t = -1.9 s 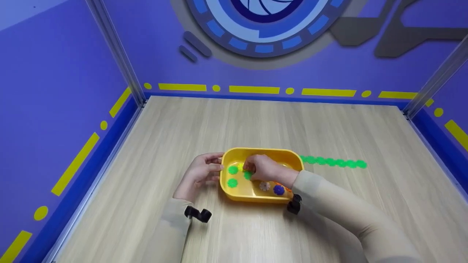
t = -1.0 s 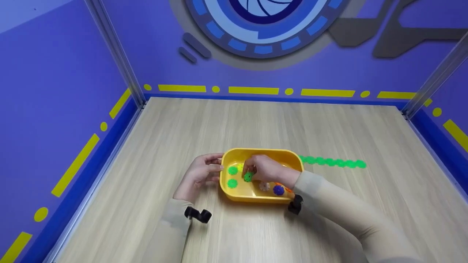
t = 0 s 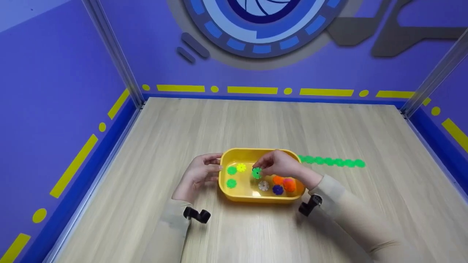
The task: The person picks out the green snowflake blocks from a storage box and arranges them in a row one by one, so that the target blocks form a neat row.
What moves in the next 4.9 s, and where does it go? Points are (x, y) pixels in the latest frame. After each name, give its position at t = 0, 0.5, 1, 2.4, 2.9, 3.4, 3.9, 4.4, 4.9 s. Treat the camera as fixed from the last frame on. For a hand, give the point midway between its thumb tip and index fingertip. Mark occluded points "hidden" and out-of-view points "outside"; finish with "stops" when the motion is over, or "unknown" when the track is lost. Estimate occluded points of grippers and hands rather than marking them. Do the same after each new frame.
green snowflake block: (257, 173) (268, 168) (282, 164) (337, 154) (351, 155) (366, 157) (371, 161) stops
right hand: (260, 174) (272, 169) (285, 166) (340, 154) (353, 155) (368, 158) (373, 163) stops

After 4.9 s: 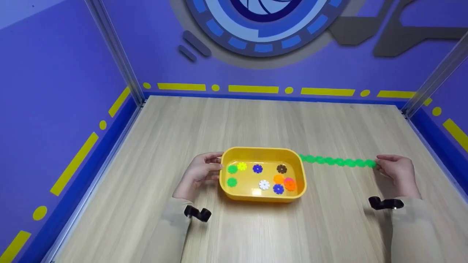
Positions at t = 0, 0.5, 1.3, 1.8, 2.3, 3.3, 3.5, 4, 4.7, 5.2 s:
green snowflake block: (232, 182) (232, 182) (232, 182) (232, 182) (232, 182) (232, 182) (232, 182) (231, 182) (238, 178) (246, 177)
right hand: (376, 161) (363, 152) (330, 147) (301, 150) (273, 155) (236, 180) (235, 182) (233, 185) (239, 182) (247, 179)

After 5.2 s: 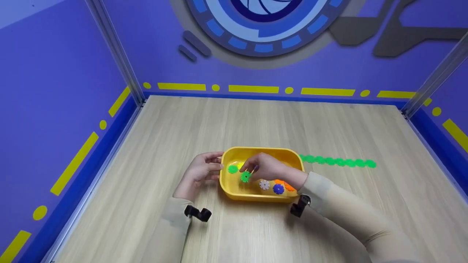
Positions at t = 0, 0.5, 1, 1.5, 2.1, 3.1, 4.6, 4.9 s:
green snowflake block: (246, 177) (254, 172) (269, 166) (287, 160) (305, 157) (335, 155) (382, 160) (382, 161)
right hand: (247, 179) (256, 174) (271, 168) (290, 163) (307, 159) (336, 157) (380, 163) (380, 164)

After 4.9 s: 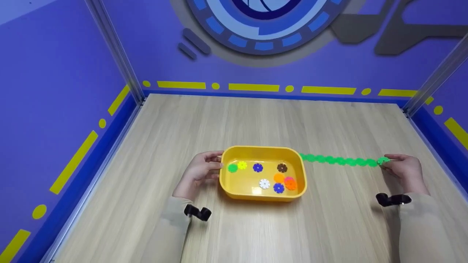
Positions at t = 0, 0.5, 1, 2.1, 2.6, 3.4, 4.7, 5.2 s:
right hand: (381, 163) (389, 162) (391, 162) (364, 146) (344, 144) (310, 145) (254, 162) (239, 165)

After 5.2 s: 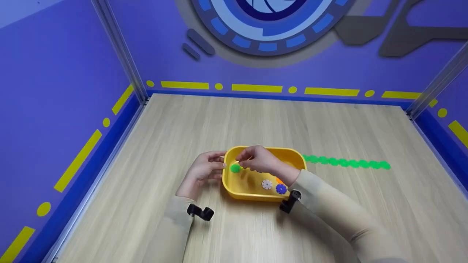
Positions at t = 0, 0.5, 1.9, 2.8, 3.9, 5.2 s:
green snowflake block: (235, 168) (235, 168) (236, 174) (245, 174) (277, 162) (322, 156)
right hand: (242, 165) (237, 166) (239, 176) (248, 176) (279, 165) (325, 158)

